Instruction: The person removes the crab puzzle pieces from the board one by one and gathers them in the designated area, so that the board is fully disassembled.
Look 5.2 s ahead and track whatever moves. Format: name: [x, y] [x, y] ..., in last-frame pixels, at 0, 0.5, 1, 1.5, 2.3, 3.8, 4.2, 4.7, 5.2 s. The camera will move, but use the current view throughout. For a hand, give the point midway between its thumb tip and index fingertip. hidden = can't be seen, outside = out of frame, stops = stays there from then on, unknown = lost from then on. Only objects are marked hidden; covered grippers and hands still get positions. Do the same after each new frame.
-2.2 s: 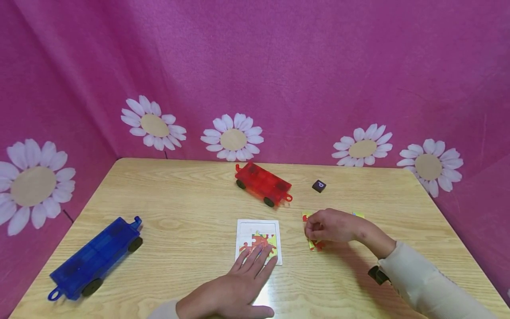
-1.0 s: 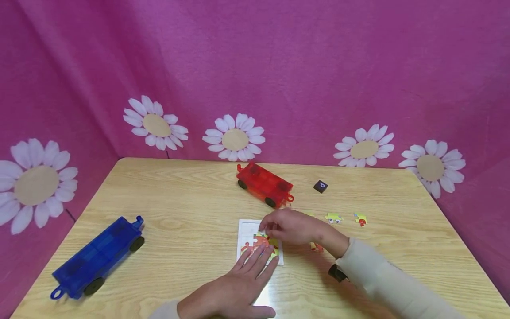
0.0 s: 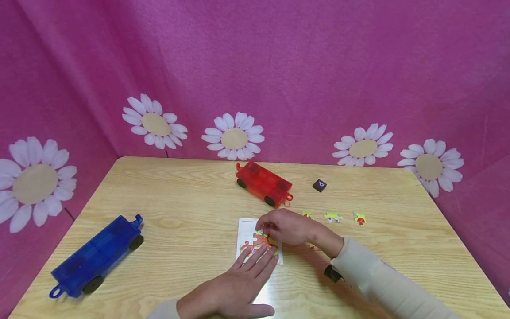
orange crab body puzzle piece: [261, 239] [260, 239] [261, 239] [263, 232] [314, 232] [339, 241] stops
right hand: [264, 229] [263, 229] [261, 226] [265, 220] [313, 219] [334, 227] [334, 229] [334, 228] [309, 228]

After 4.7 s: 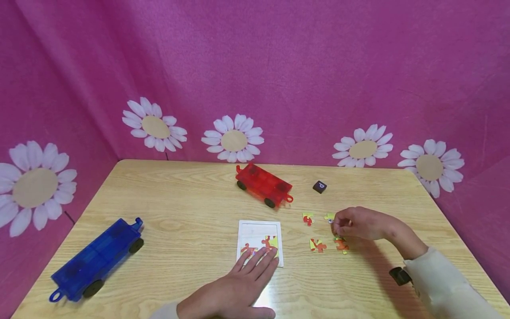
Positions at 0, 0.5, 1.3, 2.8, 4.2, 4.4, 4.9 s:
yellow and orange puzzle piece: [271, 242] [271, 242] [272, 242] [271, 242] [349, 241] [359, 241] [367, 244]
right hand: [335, 230] [309, 229] [277, 233] [271, 233] [345, 230] [354, 231] [360, 234]

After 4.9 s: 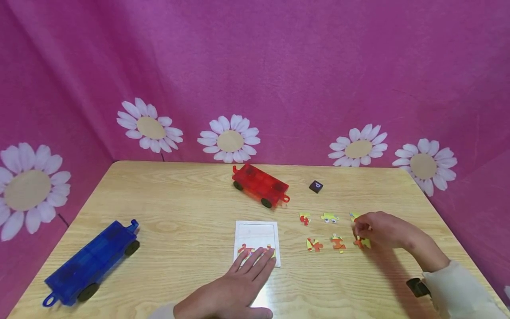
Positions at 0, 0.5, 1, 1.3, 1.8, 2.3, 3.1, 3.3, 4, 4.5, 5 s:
yellow puzzle piece with red crab legs: [243, 250] [243, 250] [243, 250] [243, 250] [243, 250] [245, 253] [245, 253] [245, 252] [245, 253] [269, 254] [312, 264]
right hand: [356, 233] [354, 231] [323, 228] [292, 231] [254, 247] [253, 245] [252, 245] [249, 243] [248, 240] [272, 239] [312, 249]

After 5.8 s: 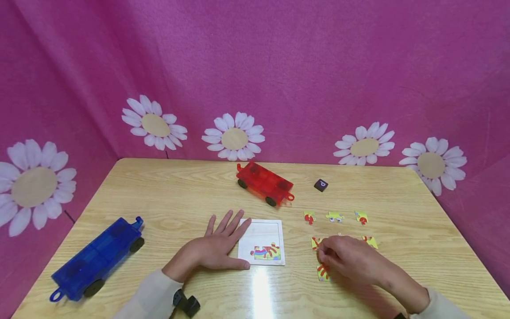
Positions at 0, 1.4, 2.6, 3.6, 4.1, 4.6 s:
rainbow striped puzzle piece: [259, 253] [259, 254] [259, 255] [343, 261] [356, 273] [353, 270]
right hand: [321, 255] [263, 247] [260, 244] [340, 250] [350, 260] [343, 250]

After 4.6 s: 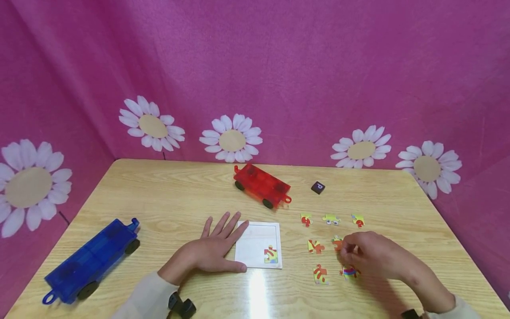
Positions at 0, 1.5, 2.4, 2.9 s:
yellow puzzle piece with crab legs and blue corner: [271, 255] [271, 255] [324, 259] hidden
right hand: [340, 252] [272, 244] [324, 245] unknown

